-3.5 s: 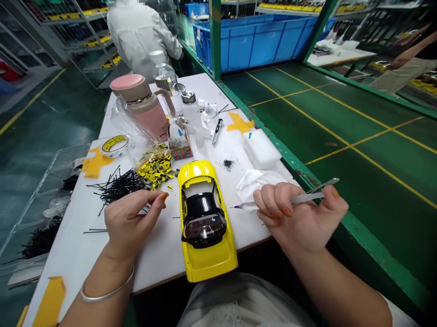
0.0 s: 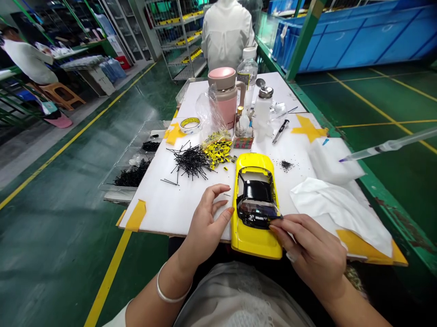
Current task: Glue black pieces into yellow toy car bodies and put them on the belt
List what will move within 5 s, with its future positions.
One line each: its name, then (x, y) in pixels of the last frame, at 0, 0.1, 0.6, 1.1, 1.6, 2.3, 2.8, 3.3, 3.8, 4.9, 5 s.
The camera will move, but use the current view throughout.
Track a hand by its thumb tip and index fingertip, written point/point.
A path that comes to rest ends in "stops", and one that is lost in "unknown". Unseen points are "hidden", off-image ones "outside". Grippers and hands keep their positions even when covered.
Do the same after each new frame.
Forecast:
metal tweezers: (290, 236) (290, 236) (290, 235) (295, 234) (300, 251) (309, 281) (309, 283) (349, 270) (343, 264) (323, 164) (317, 164)
left hand: (232, 206)/(230, 190) (234, 206)/(231, 190) (237, 208)/(231, 188) (242, 214)/(241, 184) (242, 214)/(240, 184) (242, 214)/(239, 185) (242, 214)/(240, 184) (241, 215)/(239, 185) (268, 218)/(248, 173) (249, 207)/(250, 189) (253, 213)/(250, 191)
right hand: (279, 224)/(274, 225) (278, 224)/(274, 225) (275, 223)/(271, 223) (281, 223)/(275, 220) (298, 234)/(284, 229) (292, 252)/(274, 245) (292, 253)/(275, 249) (307, 246)/(304, 245) (307, 244)/(303, 239) (299, 165)/(299, 162) (297, 164)/(294, 162)

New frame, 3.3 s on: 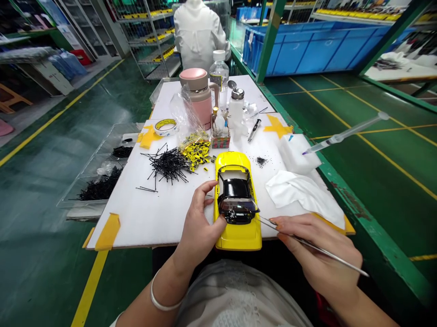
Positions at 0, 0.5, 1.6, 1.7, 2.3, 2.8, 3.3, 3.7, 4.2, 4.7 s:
metal tweezers: (313, 247) (309, 243) (289, 158) (285, 159) (283, 164) (283, 164) (295, 190) (285, 197) (284, 199) (293, 197)
left hand: (222, 214)/(218, 184) (247, 213)/(225, 172) (229, 205)/(228, 187) (232, 210)/(228, 189) (200, 195)/(213, 190) (202, 197)/(213, 189) (206, 196)/(217, 191) (207, 198)/(218, 193) stops
right hand: (281, 233)/(277, 232) (281, 231)/(276, 228) (271, 160)/(270, 158) (269, 160)/(267, 158) (267, 165)/(264, 162) (268, 164)/(264, 163) (277, 188)/(271, 191) (272, 194)/(265, 199) (271, 194)/(263, 201) (276, 194)/(271, 199)

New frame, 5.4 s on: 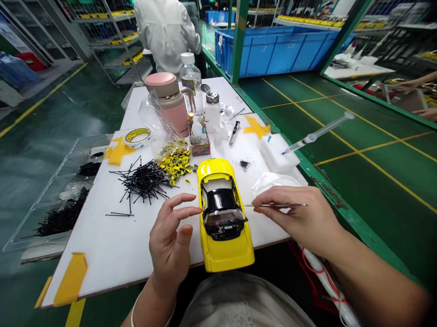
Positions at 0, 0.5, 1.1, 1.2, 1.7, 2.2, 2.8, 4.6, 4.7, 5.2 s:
metal tweezers: (275, 205) (274, 205) (274, 207) (273, 207) (279, 206) (279, 206) (279, 206) (214, 92) (215, 93) (268, 135)
right hand: (259, 204)/(253, 209) (257, 204)/(252, 208) (257, 203)/(252, 210) (257, 203)/(251, 210) (264, 203)/(257, 209) (261, 202)/(255, 209) (262, 203)/(255, 208) (210, 99)/(213, 94) (210, 98)/(213, 93) (259, 135)/(243, 135)

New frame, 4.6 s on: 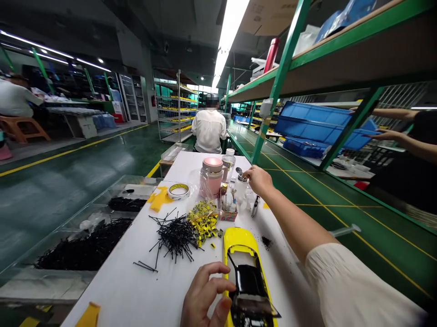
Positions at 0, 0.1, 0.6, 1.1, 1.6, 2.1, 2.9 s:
metal tweezers: (246, 174) (246, 175) (296, 227) (284, 321) (287, 324) (283, 196) (275, 267)
right hand: (242, 178)/(244, 175) (242, 177)/(244, 174) (288, 225)/(275, 221) outside/(268, 295) outside/(271, 303) (289, 205)/(281, 201) (262, 286)/(265, 284)

